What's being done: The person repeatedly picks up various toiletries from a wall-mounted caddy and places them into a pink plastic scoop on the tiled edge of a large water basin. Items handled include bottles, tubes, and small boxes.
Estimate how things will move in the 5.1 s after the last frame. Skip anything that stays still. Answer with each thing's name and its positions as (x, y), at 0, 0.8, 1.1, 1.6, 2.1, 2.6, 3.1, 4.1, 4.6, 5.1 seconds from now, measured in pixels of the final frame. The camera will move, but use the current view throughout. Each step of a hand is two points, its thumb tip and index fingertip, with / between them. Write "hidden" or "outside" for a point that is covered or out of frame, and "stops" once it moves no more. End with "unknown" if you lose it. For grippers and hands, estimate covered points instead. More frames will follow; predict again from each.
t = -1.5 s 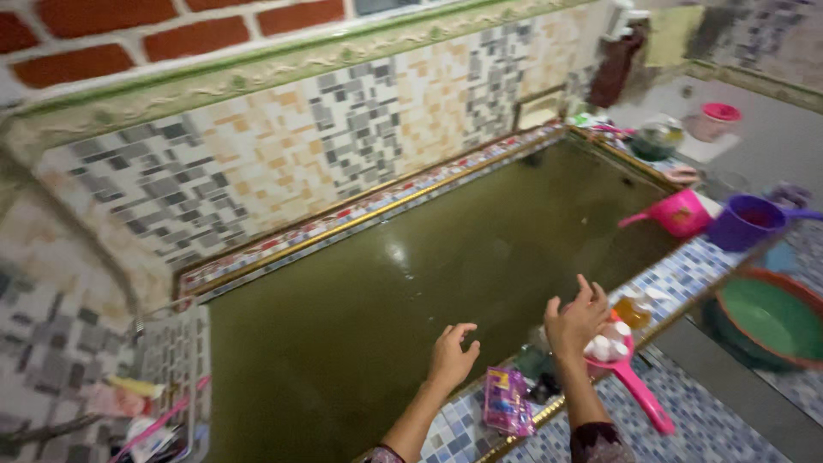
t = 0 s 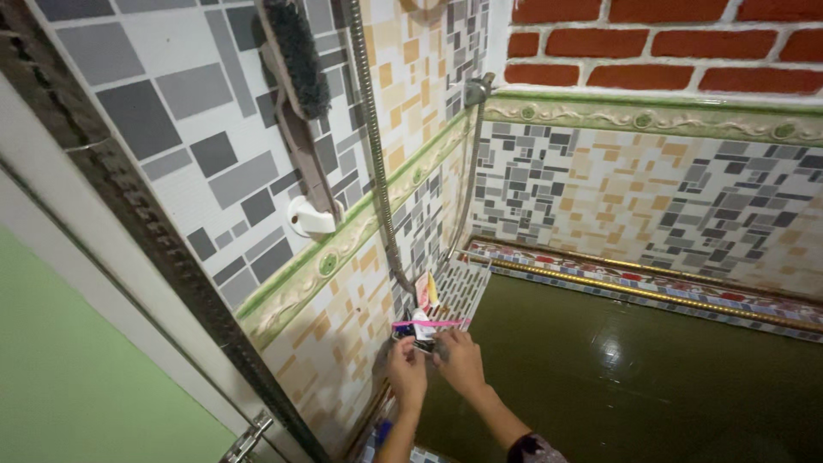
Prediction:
white tube with blue label: (423, 325) (421, 326) (426, 321) (486, 339) (556, 373) (651, 421) outside outside outside hidden
left hand: (419, 350)/(412, 340) (413, 343)/(408, 329) (417, 345)/(410, 330) (492, 359)/(478, 334) (564, 390)/(561, 379) (673, 437)/(665, 431) outside outside outside outside
right hand: (436, 357)/(435, 337) (429, 318)/(430, 313) (441, 312)/(441, 306) (501, 330)/(504, 323) (585, 376)/(586, 368) outside/(675, 450) outside outside outside outside

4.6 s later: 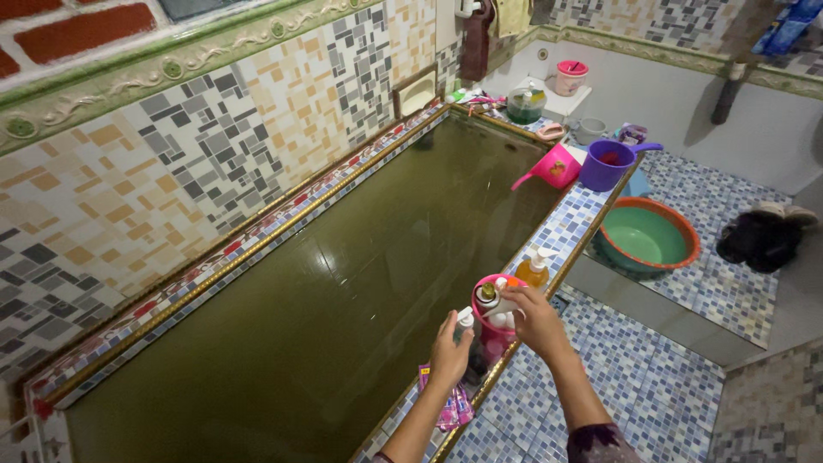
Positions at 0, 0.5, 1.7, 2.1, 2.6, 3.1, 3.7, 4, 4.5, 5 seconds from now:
pink toothbrush: outside outside outside outside outside outside outside outside (215, 395) (337, 339)
left hand: (469, 330)/(453, 311) (454, 333)/(439, 314) (256, 413)/(245, 408) outside outside outside outside outside (182, 443)/(152, 430) (317, 370)/(313, 358)
right hand: (514, 310)/(504, 292) (494, 303)/(488, 278) (263, 404)/(252, 402) outside outside outside outside outside (184, 421)/(180, 411) (328, 323)/(332, 305)

